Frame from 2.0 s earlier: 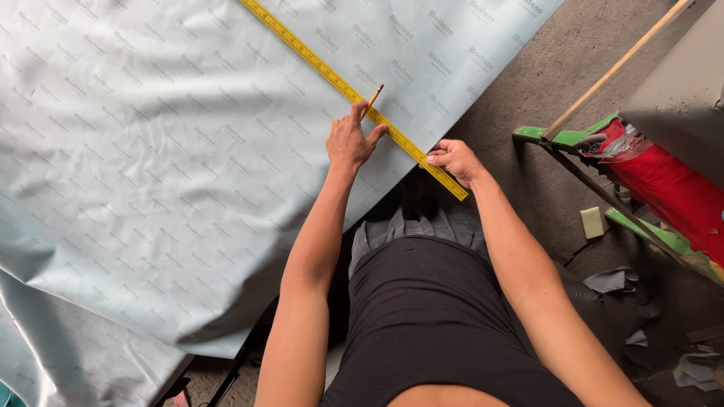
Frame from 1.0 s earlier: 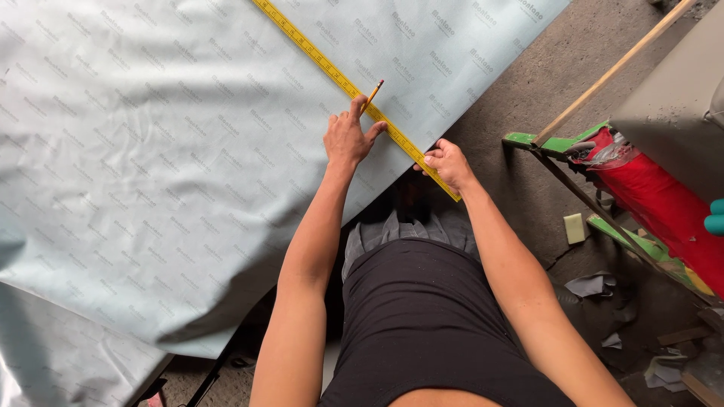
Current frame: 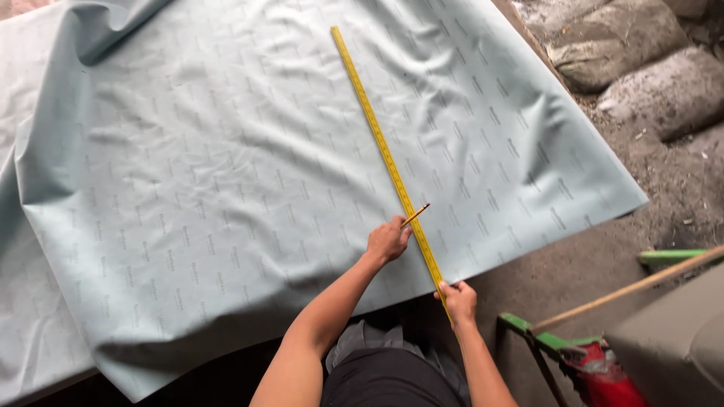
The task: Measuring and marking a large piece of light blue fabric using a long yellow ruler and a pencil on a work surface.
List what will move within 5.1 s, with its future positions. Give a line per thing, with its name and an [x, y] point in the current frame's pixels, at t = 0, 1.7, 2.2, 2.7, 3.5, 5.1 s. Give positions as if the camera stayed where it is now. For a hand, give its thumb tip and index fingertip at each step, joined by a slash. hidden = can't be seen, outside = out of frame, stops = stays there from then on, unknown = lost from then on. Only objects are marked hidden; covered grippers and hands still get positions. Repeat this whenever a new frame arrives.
long yellow ruler: [393, 172] hidden hidden [384, 166] [429, 41] outside
yellow pencil: [414, 216] outside outside [313, 34] [437, 132] [476, 1]
large light blue fabric: [283, 170] [283, 170] [283, 170] [283, 170] [344, 73] [368, 34]
left hand: [413, 229]/[405, 223] [332, 8]/[332, 10] [333, 10]/[332, 12] [331, 34]/[332, 36] [437, 117]/[442, 125] outside

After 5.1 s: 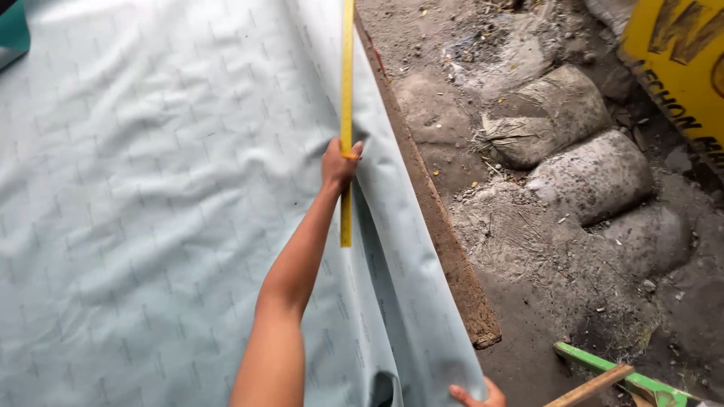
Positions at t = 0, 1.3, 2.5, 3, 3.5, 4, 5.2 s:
long yellow ruler: [347, 90] [251, 268] [253, 293] [346, 320] [375, 334] [380, 316] [377, 304]
yellow pencil: [352, 156] outside [277, 361] [364, 405] [386, 406] outside outside
large light blue fabric: [204, 203] [155, 335] [152, 379] [287, 352] stops
left hand: [359, 143]/[350, 152] outside [278, 332]/[267, 314] [365, 370]/[363, 352] [394, 379]/[386, 355] [394, 386]/[398, 367] [395, 386]/[403, 372]
right hand: [452, 385]/[466, 378] outside outside outside outside outside outside

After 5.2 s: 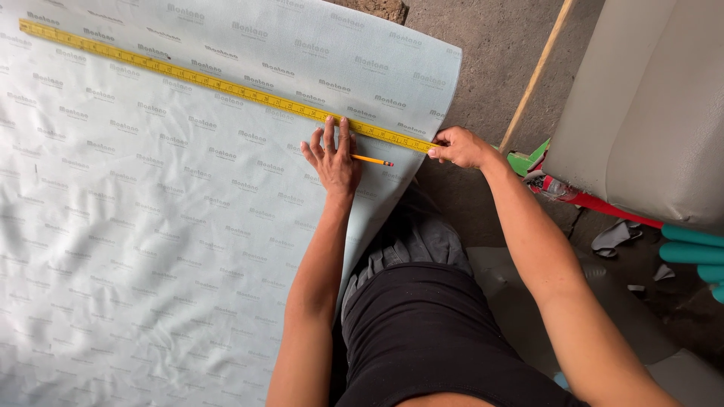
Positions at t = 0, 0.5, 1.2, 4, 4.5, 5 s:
long yellow ruler: [243, 92] [257, 95] [259, 107] hidden [214, 331] outside
yellow pencil: [371, 159] [369, 158] [306, 235] [230, 278] outside outside
left hand: [352, 136]/[344, 119] [351, 135]/[344, 118] [303, 218]/[305, 208] [244, 286]/[251, 279] outside outside/[286, 402]

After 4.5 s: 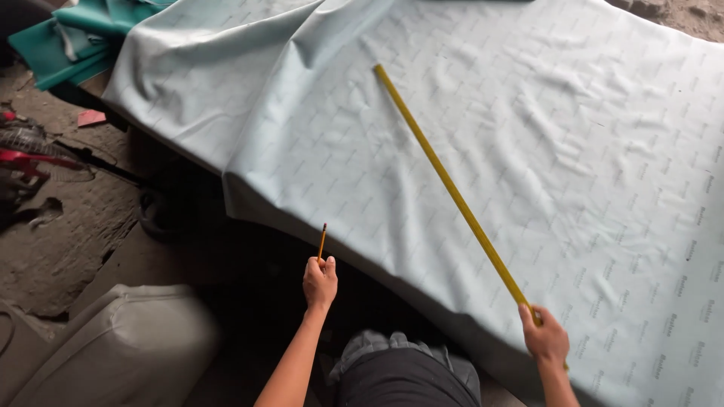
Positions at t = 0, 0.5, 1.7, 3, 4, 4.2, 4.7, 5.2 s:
long yellow ruler: [466, 213] [381, 195] [132, 150] outside [157, 44] [156, 95] [144, 81] [193, 104]
yellow pencil: [322, 243] [380, 247] [151, 304] [134, 25] [121, 95] [121, 140] [116, 128] [167, 112]
large light blue fabric: [452, 158] [452, 158] [452, 158] outside [266, 63] [272, 84] [270, 74] [258, 62]
left hand: [333, 257]/[328, 266] [416, 253]/[401, 264] [180, 298]/[178, 318] [135, 34]/[124, 38] [111, 106]/[101, 104] [110, 151]/[101, 152] [109, 134]/[104, 143] [153, 112]/[163, 114]
right hand: [524, 306]/[527, 310] [452, 300]/[447, 299] [326, 160]/[358, 160] [354, 153]/[375, 178] [442, 265]/[446, 273] [431, 265]/[433, 277] [319, 183]/[338, 194] [289, 175]/[313, 193]

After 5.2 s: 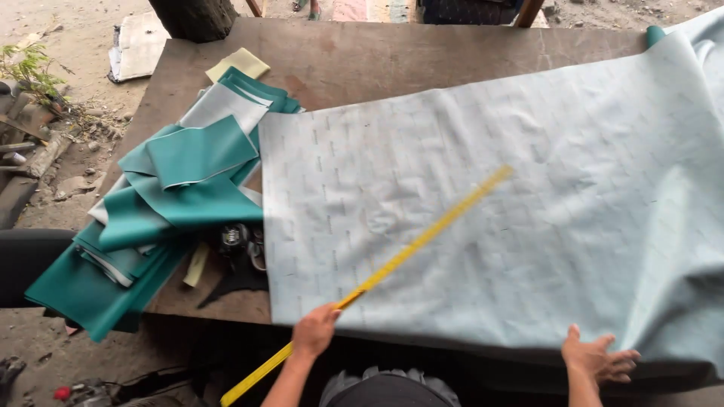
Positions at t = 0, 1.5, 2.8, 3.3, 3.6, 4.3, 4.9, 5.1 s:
long yellow ruler: [379, 275] [364, 234] [420, 232] [430, 265] [427, 261] [423, 263] [403, 249] [401, 245]
yellow pencil: [350, 300] [320, 263] [276, 272] [270, 252] [251, 256] [203, 287] [262, 277] [267, 281]
large light blue fabric: [509, 203] [363, 215] stops
black fabric scrap: [238, 278] [238, 278] [238, 278] [238, 278] [205, 273] [180, 263] stops
left hand: [337, 309]/[338, 303] [309, 272]/[308, 268] [274, 283]/[268, 280] [265, 266]/[261, 249] [249, 267]/[240, 257] [191, 295]/[185, 294] [259, 281]/[253, 275] [262, 284]/[258, 281]
right hand: [568, 319]/[607, 329] [369, 222]/[402, 207] [419, 231]/[460, 226] [428, 256]/[466, 263] [425, 253]/[459, 256] [416, 259]/[463, 261] [403, 253]/[450, 248] [402, 250]/[447, 243]

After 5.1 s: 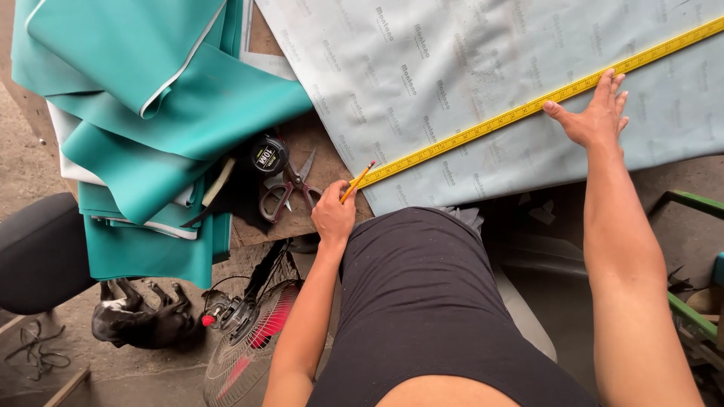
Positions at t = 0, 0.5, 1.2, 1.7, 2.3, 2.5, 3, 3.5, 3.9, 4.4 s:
long yellow ruler: [549, 99] [540, 100] [542, 94] [563, 85] [563, 77] [559, 79] [555, 78] [555, 78] [549, 80] [541, 84]
right hand: [544, 104]/[614, 73] [544, 101]/[615, 70] [544, 95]/[613, 63] [540, 100]/[610, 64] [538, 95]/[609, 54] [539, 94]/[608, 54] [531, 94]/[607, 51] [532, 97]/[606, 55] [527, 94]/[607, 54] [529, 88]/[608, 53]

